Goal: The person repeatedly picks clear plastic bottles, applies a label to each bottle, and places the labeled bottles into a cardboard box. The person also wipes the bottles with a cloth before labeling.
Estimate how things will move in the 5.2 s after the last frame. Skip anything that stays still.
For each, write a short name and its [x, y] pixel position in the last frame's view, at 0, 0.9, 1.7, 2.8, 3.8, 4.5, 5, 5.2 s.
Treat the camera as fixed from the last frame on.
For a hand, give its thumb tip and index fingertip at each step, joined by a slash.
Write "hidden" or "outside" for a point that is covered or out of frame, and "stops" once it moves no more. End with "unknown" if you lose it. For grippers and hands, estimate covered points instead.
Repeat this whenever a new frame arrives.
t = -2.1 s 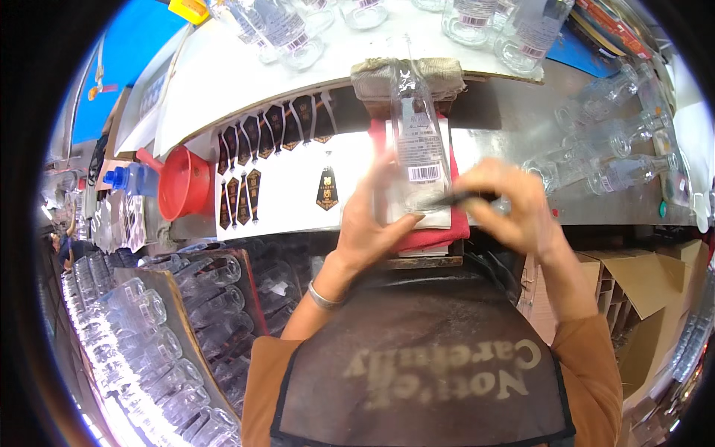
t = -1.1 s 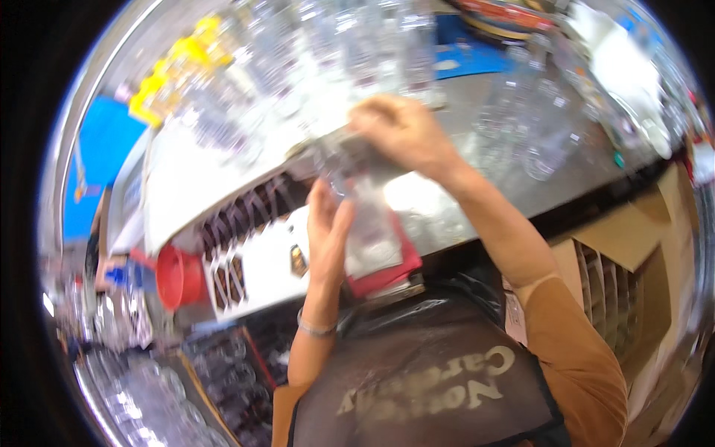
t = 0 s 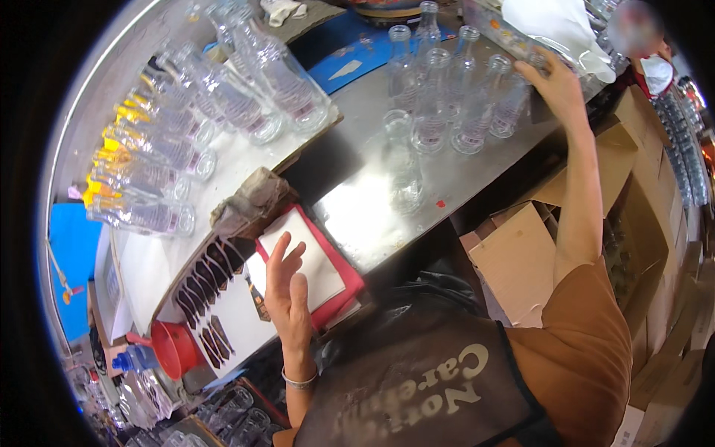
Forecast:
clear glass bottle: [403, 165] [287, 237] [289, 231] [299, 224] [294, 231] stops
black scraper card: hidden [327, 229] [368, 283] [386, 236] [373, 273] [347, 268] [365, 275] [363, 277]
black tie-shaped label: [219, 331] [219, 331] [219, 331] [247, 340] [277, 258] [289, 255] [287, 248] [286, 248]
left hand: [299, 272]/[284, 237] [266, 255]/[259, 226] [301, 270]/[271, 251] [267, 351]/[259, 343] [290, 279]/[273, 255] [282, 246]/[255, 219] [287, 266]/[263, 241] [292, 265]/[261, 240]
right hand: [519, 62]/[536, 46] [267, 199]/[263, 184] [322, 258]/[312, 237] [350, 201]/[341, 199] [329, 260]/[316, 233] [298, 250]/[298, 222] [308, 247]/[308, 229] [304, 251]/[305, 229]

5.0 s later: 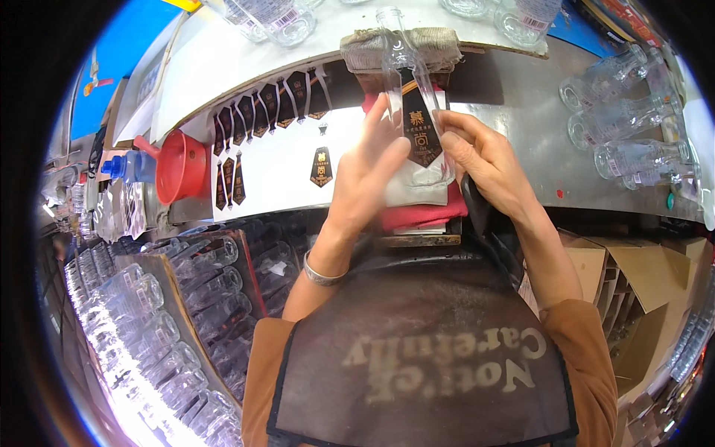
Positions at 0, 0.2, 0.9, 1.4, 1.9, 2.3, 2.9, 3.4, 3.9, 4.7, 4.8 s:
black scraper card: [474, 207] [470, 207] [472, 204] [469, 88] [427, 79] [460, 125] [463, 126] [480, 120] [447, 58] [406, 97] [447, 62]
left hand: [403, 143]/[382, 100] [407, 145]/[381, 98] [412, 149]/[384, 100] [411, 150]/[384, 101] [408, 149]/[383, 102] [385, 62]/[414, 78] [383, 64]/[416, 78] [404, 55]/[410, 84] [385, 58]/[422, 70] [332, 85]/[367, 85] [337, 93]/[363, 88]
right hand: [442, 140]/[439, 122] [436, 141]/[436, 120] [436, 140]/[435, 122] [477, 79]/[467, 59] [439, 91]/[410, 70] [430, 67]/[429, 81] [412, 62]/[435, 97] [474, 55]/[445, 85] [455, 55]/[452, 30] [428, 98]/[412, 79] [430, 92]/[413, 71]

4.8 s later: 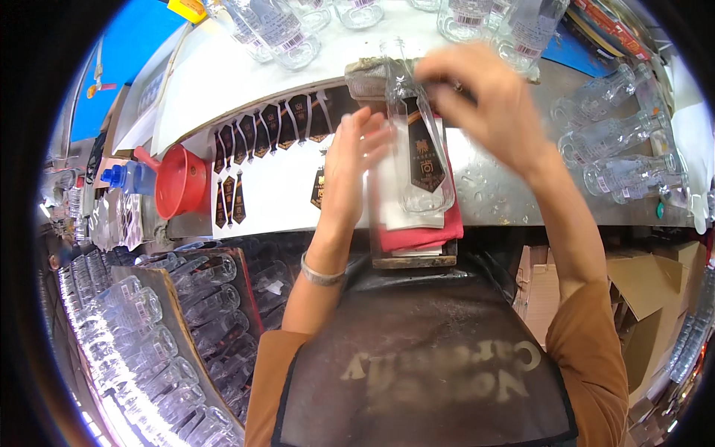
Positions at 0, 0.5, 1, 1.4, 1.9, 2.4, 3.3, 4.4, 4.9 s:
black scraper card: [449, 92] [446, 226] [446, 169] [459, 128] [471, 87] [467, 152] [415, 67] [476, 235] [488, 237]
left hand: [344, 117]/[367, 112] [413, 223]/[377, 142] [418, 213]/[382, 140] [425, 212]/[384, 140] [394, 104]/[394, 113] [388, 83]/[414, 99] [418, 208]/[370, 125] [422, 216]/[386, 145] [242, 91]/[236, 92]
right hand: [432, 121]/[418, 100] [464, 217]/[449, 203] [460, 197]/[449, 181] [433, 222]/[413, 210] [485, 71]/[472, 56] [444, 91]/[432, 108] [427, 77]/[408, 56] [453, 193]/[456, 166] [471, 177]/[476, 160]

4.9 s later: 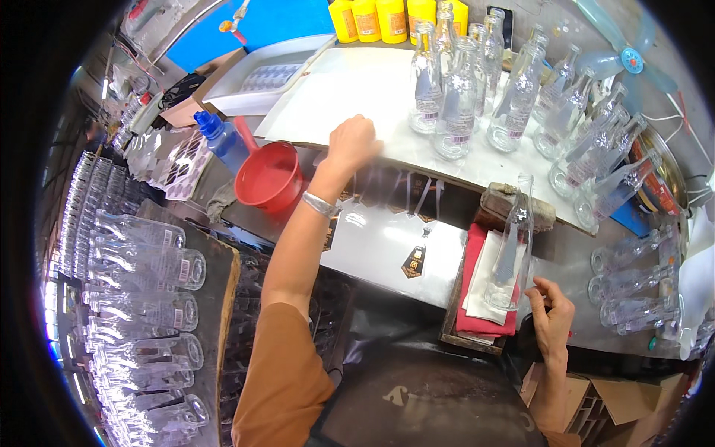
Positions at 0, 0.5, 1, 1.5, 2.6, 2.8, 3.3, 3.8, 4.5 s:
clear glass bottle: [512, 253] [511, 247] [509, 253] [514, 297] [516, 255] [511, 247] [499, 220] hidden hidden
black scraper card: [528, 339] [526, 335] [522, 325] [495, 260] [551, 315] [530, 268] hidden hidden hidden
blank white backing sheet: [363, 103] [349, 93] [310, 100] [465, 263] hidden hidden hidden hidden hidden
left hand: [378, 141]/[370, 138] [334, 112]/[329, 118] [310, 121]/[308, 122] [481, 287]/[490, 265] [320, 106]/[316, 94] [276, 48]/[273, 50] [247, 73]/[252, 87] [281, 109]/[274, 112] [272, 109]/[275, 107]
right hand: [532, 292]/[537, 281] [537, 297]/[544, 286] [523, 284]/[527, 270] [474, 219]/[466, 205] [544, 278]/[543, 258] [504, 247]/[502, 218] [491, 204]/[486, 186] [436, 202]/[433, 201] [413, 197]/[416, 200]

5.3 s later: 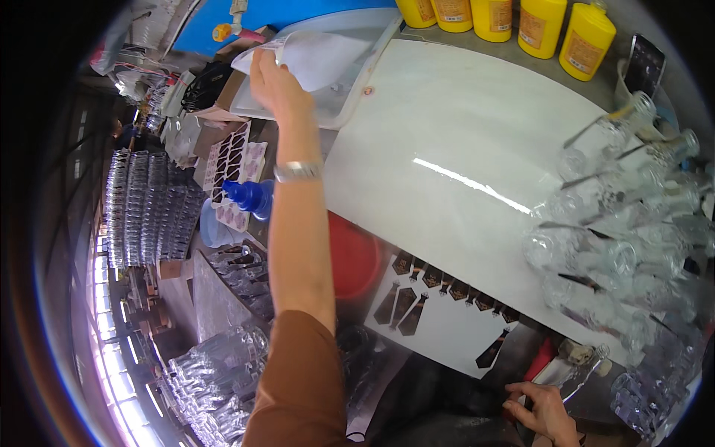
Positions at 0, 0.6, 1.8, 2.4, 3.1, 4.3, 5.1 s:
sheet of purple printed labels: [307, 58] [440, 206] [437, 199] stops
small purple printed label: hidden hidden [358, 102] [359, 109] [387, 73] [472, 177] [472, 177]
small purple printed label: hidden hidden [365, 81] [365, 81] [399, 68] [432, 142] [432, 142]
small purple printed label: hidden hidden [320, 75] [320, 75] [320, 75] [350, 74] [342, 90]
small purple printed label: hidden hidden [314, 89] [314, 89] [314, 89] [314, 89] [338, 92]
left hand: [267, 56]/[264, 49] [472, 320]/[469, 300] [352, 78]/[342, 91] [363, 97]/[357, 103] [396, 80]/[396, 66] [352, 75]/[350, 80] [344, 83]/[351, 87]
right hand: [505, 406]/[511, 390] [525, 421]/[530, 404] [489, 375]/[492, 371] [499, 360]/[501, 353] [501, 355]/[504, 347] [496, 360]/[503, 347] [496, 346]/[499, 335]

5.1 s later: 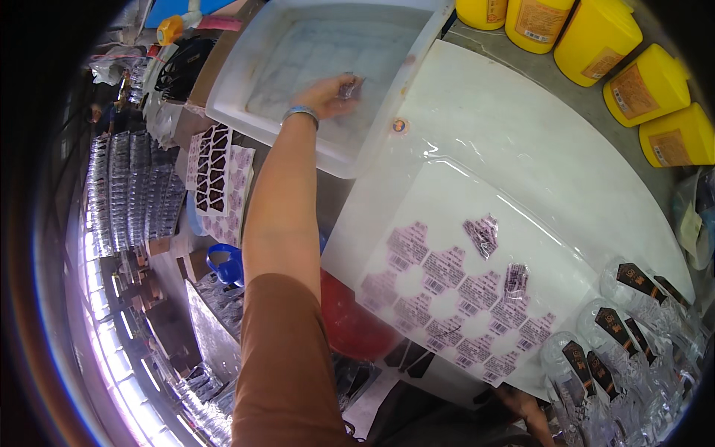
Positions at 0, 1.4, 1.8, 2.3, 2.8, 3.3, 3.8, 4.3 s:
small purple printed label: [351, 87] [508, 382] [521, 413] outside outside outside outside outside
small purple printed label: [346, 93] [488, 413] [507, 435] outside [459, 383] [463, 386] [457, 389] [453, 382]
left hand: [354, 78]/[362, 82] [490, 393]/[510, 363] [496, 421]/[515, 417] outside [467, 364]/[462, 347] [472, 365]/[464, 349] [463, 371]/[462, 354] [459, 361]/[460, 346]
right hand: [494, 387]/[497, 373] outside outside outside outside/[489, 444] outside/[477, 441] outside outside

